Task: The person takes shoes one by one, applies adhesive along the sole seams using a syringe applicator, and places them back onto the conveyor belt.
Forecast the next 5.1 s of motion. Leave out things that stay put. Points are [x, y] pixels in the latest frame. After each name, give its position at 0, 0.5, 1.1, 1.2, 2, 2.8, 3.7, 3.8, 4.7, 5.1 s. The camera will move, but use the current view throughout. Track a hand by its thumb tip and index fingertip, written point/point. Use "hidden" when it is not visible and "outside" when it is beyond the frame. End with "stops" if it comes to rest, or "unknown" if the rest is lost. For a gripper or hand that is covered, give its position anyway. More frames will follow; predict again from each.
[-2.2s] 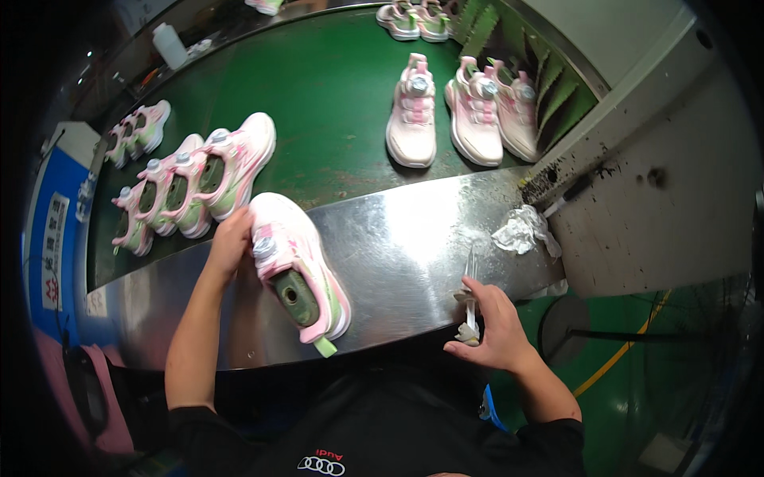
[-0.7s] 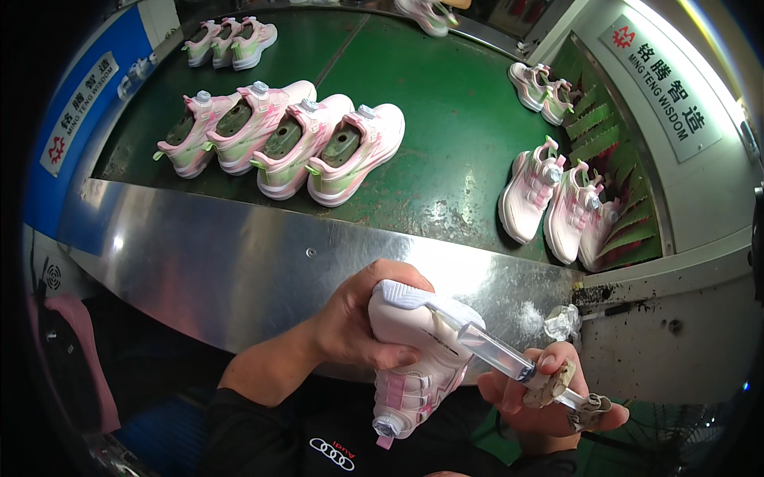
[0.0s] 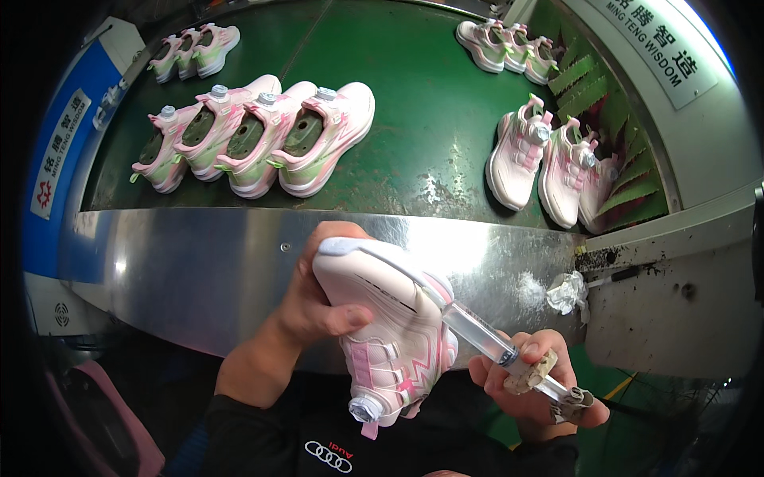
pink and white sneaker: [388, 328] [404, 298] [411, 292] [408, 293] [416, 298] [399, 311] [412, 347] [415, 347] [430, 344] [444, 338]
clear syringe applicator: [499, 351] [485, 351] [476, 387] [475, 392] [473, 398] [453, 381] [448, 399] [454, 404] [529, 445] [530, 439]
left hand: [366, 322]/[361, 237] [337, 270]/[364, 223] [309, 224]/[349, 211] [306, 216]/[348, 207] [309, 205]/[338, 200] [247, 288]/[258, 267] [310, 425]/[311, 368] [331, 431]/[333, 372] [451, 401]/[465, 364] [475, 382]/[481, 332]
right hand: [612, 416]/[530, 355] [576, 422]/[500, 354] [550, 456]/[485, 390] [548, 460]/[485, 398] [532, 460]/[483, 403] [485, 451]/[462, 381] [470, 475]/[458, 401] outside/[459, 408] outside/[534, 454] outside/[531, 452]

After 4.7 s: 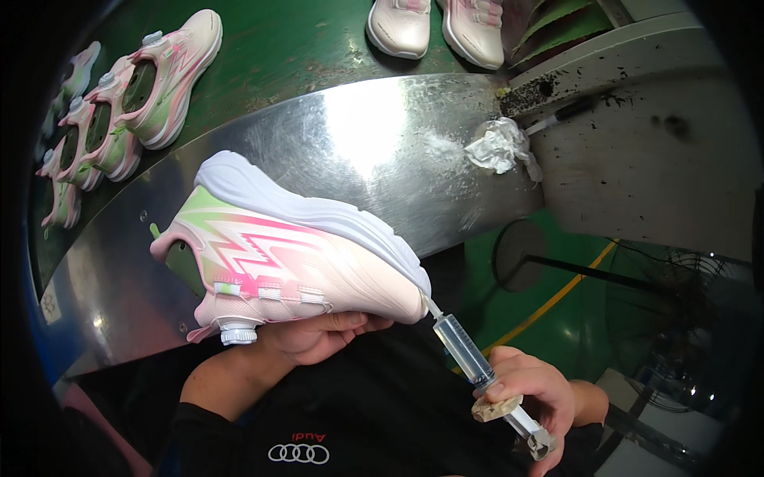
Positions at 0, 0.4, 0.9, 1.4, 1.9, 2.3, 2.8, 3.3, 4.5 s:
pink and white sneaker: [286, 253] [299, 240] [305, 213] [303, 198] [348, 263] [359, 11] stops
pink and white sneaker: [170, 79] [170, 79] [170, 79] [170, 79] [170, 79] [170, 79] [170, 79] [179, 72] [203, 194]
clear syringe applicator: [480, 373] [481, 362] [446, 348] [436, 341] [404, 200] [382, 188] [387, 193] [400, 194] [434, 240]
left hand: [360, 322]/[376, 265] [377, 289]/[378, 218] [372, 267]/[399, 230] [365, 259]/[399, 230] [273, 291]/[315, 263] [247, 122]/[257, 86] [142, 156]/[127, 134] [172, 98]/[148, 67] [158, 175]/[174, 119]
right hand: outside/[484, 393] outside/[480, 390] [423, 433]/[431, 375] [410, 412]/[423, 365] [361, 288]/[405, 211] [347, 262]/[395, 186] [345, 264]/[385, 189] [368, 259]/[405, 186] [395, 321]/[422, 220]

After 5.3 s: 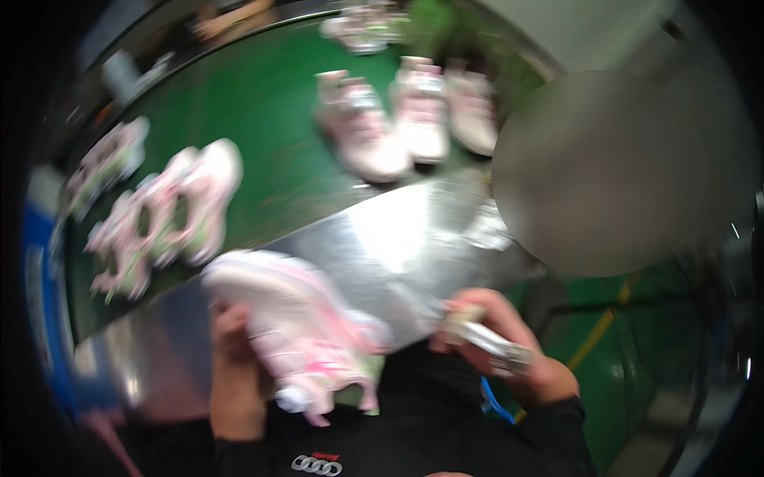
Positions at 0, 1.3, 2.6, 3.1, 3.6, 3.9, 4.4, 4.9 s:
pink and white sneaker: [301, 332] [309, 350] [290, 321] [294, 322] [296, 325] [293, 329] [269, 343] [274, 361]
clear syringe applicator: [463, 327] [378, 343] [412, 352] [432, 378] [438, 379] [433, 380] [419, 375] [400, 375]
left hand: [241, 315]/[250, 260] [292, 360]/[273, 285] [229, 292]/[254, 254] [219, 277]/[255, 253] [218, 269]/[249, 251] [213, 266]/[246, 251] [193, 311]/[215, 303] [204, 382]/[217, 370]
right hand: [549, 385]/[442, 300] [554, 395]/[395, 339] [529, 394]/[414, 353] [536, 417]/[435, 381] [531, 421]/[442, 381] [523, 423]/[440, 382] [490, 428]/[422, 377] [452, 438]/[403, 373]

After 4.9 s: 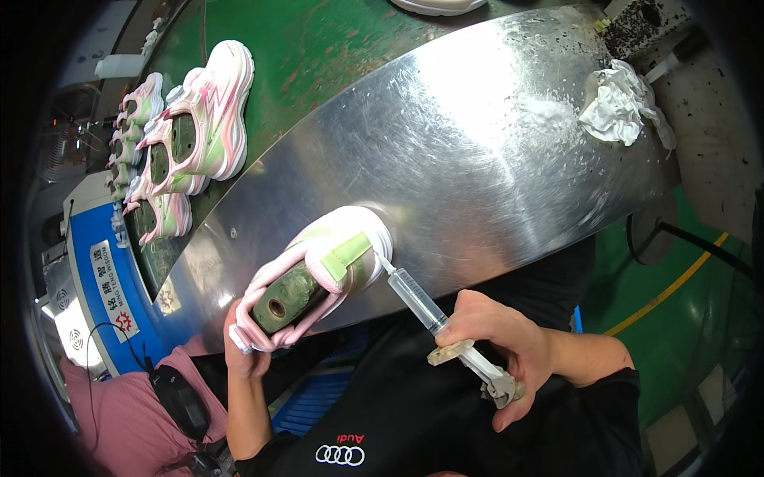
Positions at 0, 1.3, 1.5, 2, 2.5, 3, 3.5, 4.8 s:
pink and white sneaker: [313, 277] [351, 284] [369, 272] [389, 257] [386, 245] [381, 232] [379, 262] hidden
clear syringe applicator: [443, 329] [501, 445] [538, 455] [565, 433] [540, 404] [538, 392] [589, 380] [442, 362]
left hand: [232, 318]/[253, 296] [394, 381]/[425, 323] [439, 367]/[471, 299] [473, 328]/[486, 230] [456, 308]/[500, 273] [456, 312]/[503, 264] [440, 349]/[476, 312] unknown
right hand: [489, 429]/[441, 336] outside/[493, 462] outside outside/[546, 470] [498, 468]/[511, 433] [493, 447]/[505, 425] [520, 451]/[563, 415] outside/[442, 393]

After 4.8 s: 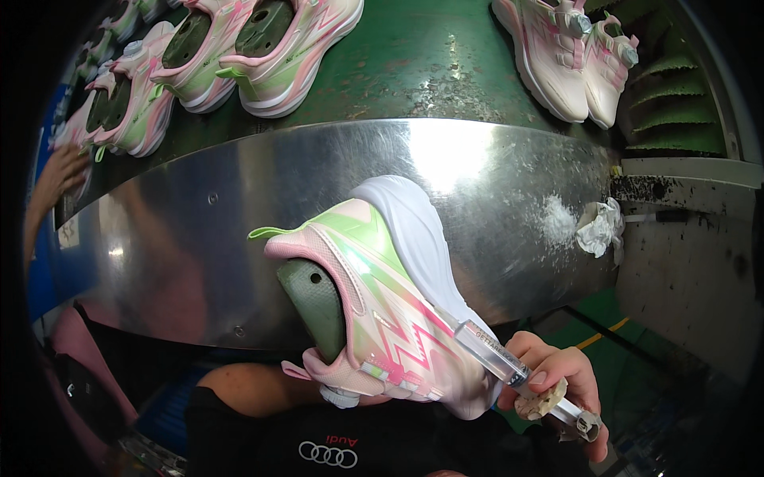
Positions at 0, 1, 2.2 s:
clear syringe applicator: [516, 372] [543, 378] [568, 328]
right hand: [608, 464]/[537, 388] outside/[549, 403] [573, 437]/[583, 313]

